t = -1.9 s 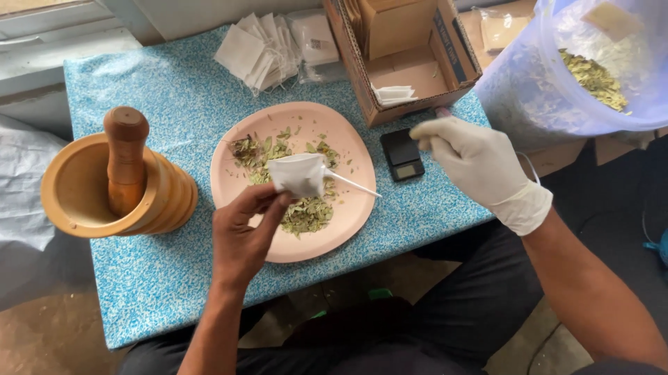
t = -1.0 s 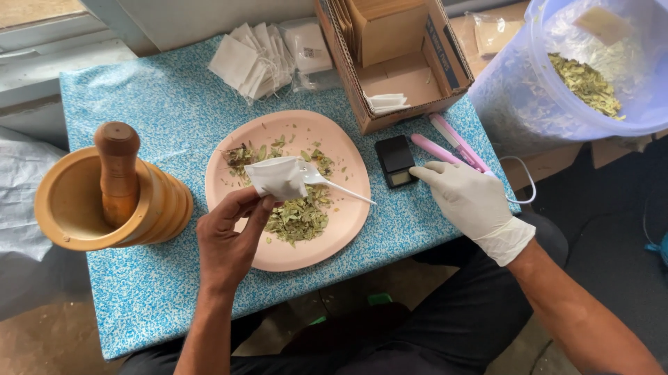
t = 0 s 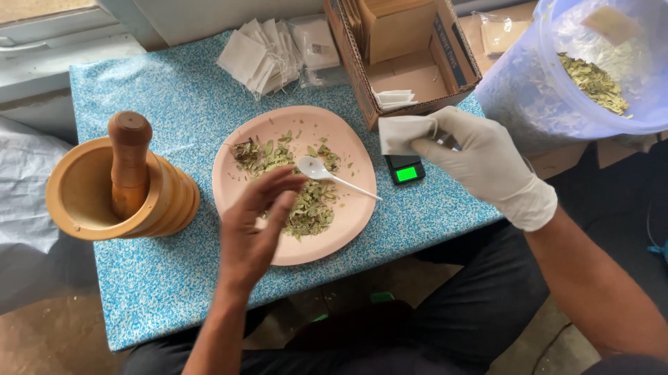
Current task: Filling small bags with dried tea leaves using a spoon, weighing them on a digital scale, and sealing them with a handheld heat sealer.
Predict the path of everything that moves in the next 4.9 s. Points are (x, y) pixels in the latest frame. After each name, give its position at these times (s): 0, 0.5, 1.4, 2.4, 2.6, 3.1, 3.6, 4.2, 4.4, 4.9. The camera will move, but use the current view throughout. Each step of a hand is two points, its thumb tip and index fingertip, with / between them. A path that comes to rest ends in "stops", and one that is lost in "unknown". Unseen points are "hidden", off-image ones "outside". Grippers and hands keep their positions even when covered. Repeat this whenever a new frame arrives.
white filled tea bag: (402, 134) (404, 131) (389, 146) (394, 153) (390, 154) (393, 151) (400, 149) stops
left hand: (291, 197)/(292, 167) (264, 190)/(270, 172) (263, 191)/(271, 175) (270, 190)/(278, 176) (269, 191)/(277, 176) (267, 193)/(276, 179) stops
right hand: (413, 135)/(412, 136) (426, 132)/(427, 134) (408, 144)/(409, 147) (418, 158)/(407, 141) (403, 166)/(403, 150) (406, 148)/(407, 144) (462, 185)/(434, 174) (449, 177)/(434, 171) (457, 170)/(452, 165) (446, 182)/(427, 173)

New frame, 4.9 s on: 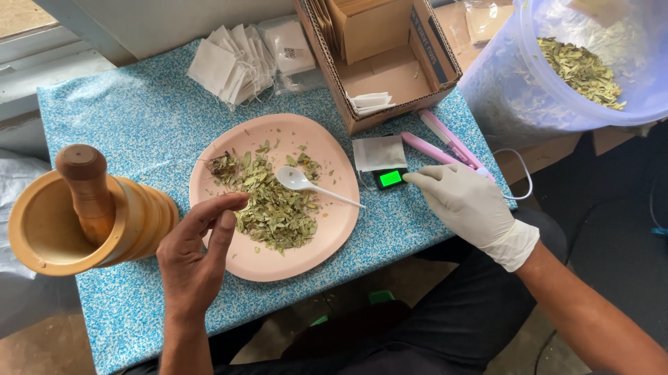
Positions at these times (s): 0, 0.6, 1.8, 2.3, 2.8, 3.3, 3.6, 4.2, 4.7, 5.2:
right hand: (428, 184)/(409, 176) (428, 178)/(417, 172) (430, 178)/(421, 174) (438, 141)/(429, 138) (387, 147)/(385, 141) (392, 133)/(393, 136) (393, 131)/(392, 134) (388, 139)/(389, 141) (388, 142)/(390, 144) (385, 144)/(386, 147)

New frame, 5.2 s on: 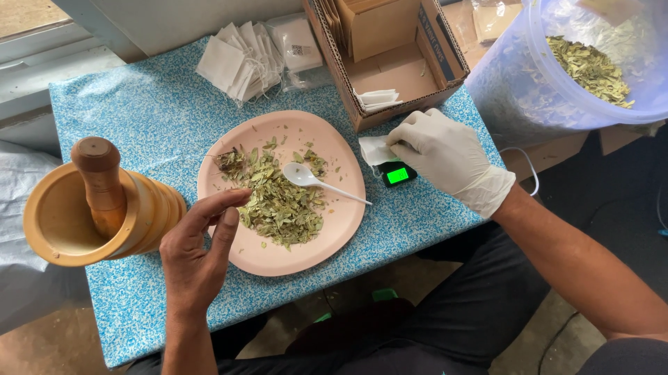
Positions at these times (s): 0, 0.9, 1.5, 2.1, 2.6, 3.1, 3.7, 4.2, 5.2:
white filled tea bag: (378, 150) (385, 152) (385, 152) (385, 152) (385, 152) (385, 152) (382, 134) (373, 177) (382, 138)
left hand: (234, 211)/(243, 195) (234, 211)/(244, 197) (235, 212)/(245, 196) (228, 213)/(236, 197) (230, 211)/(240, 196) (236, 212)/(244, 194) (252, 214)/(260, 194) (357, 175)/(350, 162) (310, 167)/(301, 141)
right hand: (392, 142)/(393, 145) (414, 131)/(417, 124) (433, 140)/(417, 136) (421, 138)/(405, 134) (446, 168)/(426, 166) (413, 142)/(410, 138) (399, 136)/(394, 136) (376, 164)/(366, 165) (398, 146)/(397, 142)

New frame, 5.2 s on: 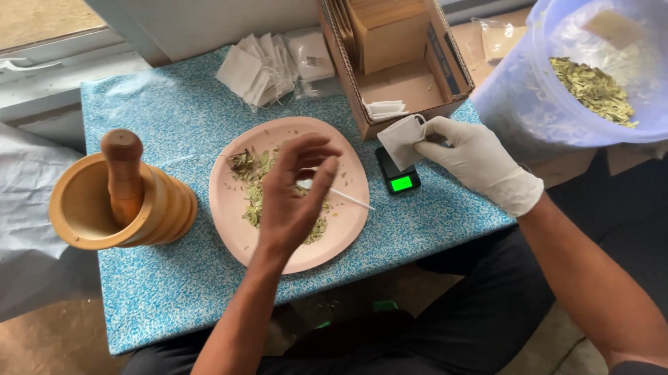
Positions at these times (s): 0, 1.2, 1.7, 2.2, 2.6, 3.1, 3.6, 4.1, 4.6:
white filled tea bag: (402, 141) (400, 161) (403, 160) (403, 160) (403, 160) (403, 160) (403, 160) (398, 163) (394, 166)
left hand: (334, 161)/(326, 137) (278, 196)/(285, 182) (271, 202)/(276, 190) (254, 197)/(261, 187) (254, 197)/(260, 188) (252, 198)/(257, 188) (251, 200)/(257, 189) (251, 204)/(255, 194) (255, 207)/(259, 195)
right hand: (418, 149)/(417, 145) (421, 136)/(411, 132) (438, 145)/(423, 136) (484, 134)/(464, 131) (466, 147)/(454, 145) (457, 153)/(451, 150) (444, 151)/(435, 144) (412, 156)/(413, 150) (402, 159)/(400, 151)

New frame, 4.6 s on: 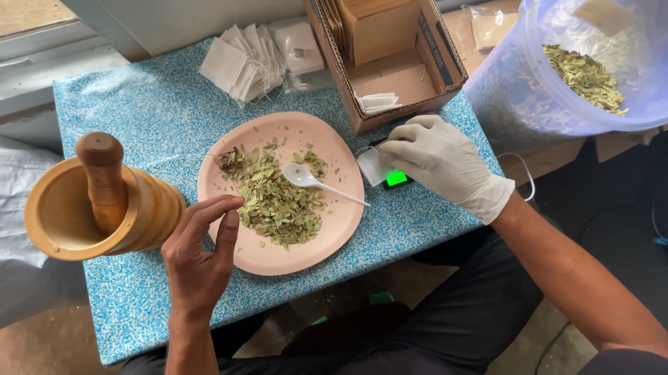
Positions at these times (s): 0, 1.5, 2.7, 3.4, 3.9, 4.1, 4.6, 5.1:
right hand: (385, 158)/(382, 149) (387, 157)/(383, 148) (411, 132)/(413, 125) (411, 131)/(407, 129) (412, 132)/(408, 129) (413, 134)/(404, 136) (389, 154)/(392, 147) (377, 181)/(374, 159)

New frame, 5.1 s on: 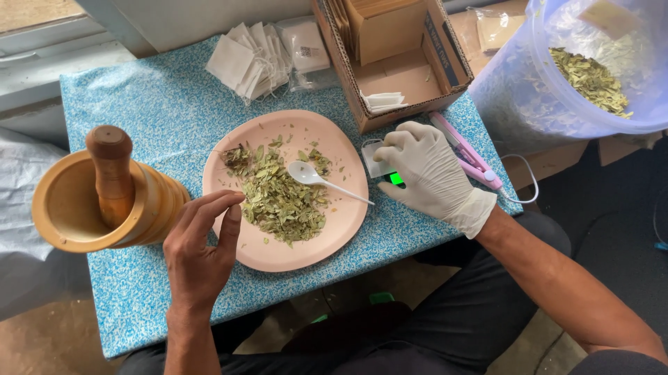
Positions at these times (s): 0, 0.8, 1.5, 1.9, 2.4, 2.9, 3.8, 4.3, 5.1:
white filled tea bag: (375, 158) (383, 142) (318, 238) (278, 232) (280, 228) (299, 231) (324, 253) hidden hidden
pink handheld heat sealer: (467, 156) (467, 156) (467, 156) (467, 156) (462, 144) (409, 205) (307, 249) (337, 244) (362, 247)
left hand: (237, 208)/(240, 197) (239, 209)/(241, 199) (311, 248)/(314, 228) (270, 235)/(272, 222) (270, 229)/(268, 211) (288, 230)/(278, 200) (314, 247)/(303, 203) (324, 261)/(318, 224) (326, 268)/(321, 240)
right hand: (381, 180)/(379, 158) (391, 131)/(398, 141) (326, 220)/(332, 214) (454, 143)/(464, 121) (446, 167)/(470, 146) (448, 212)/(438, 203) (358, 247)/(331, 214) (352, 253)/(338, 227) (459, 172)/(437, 159)

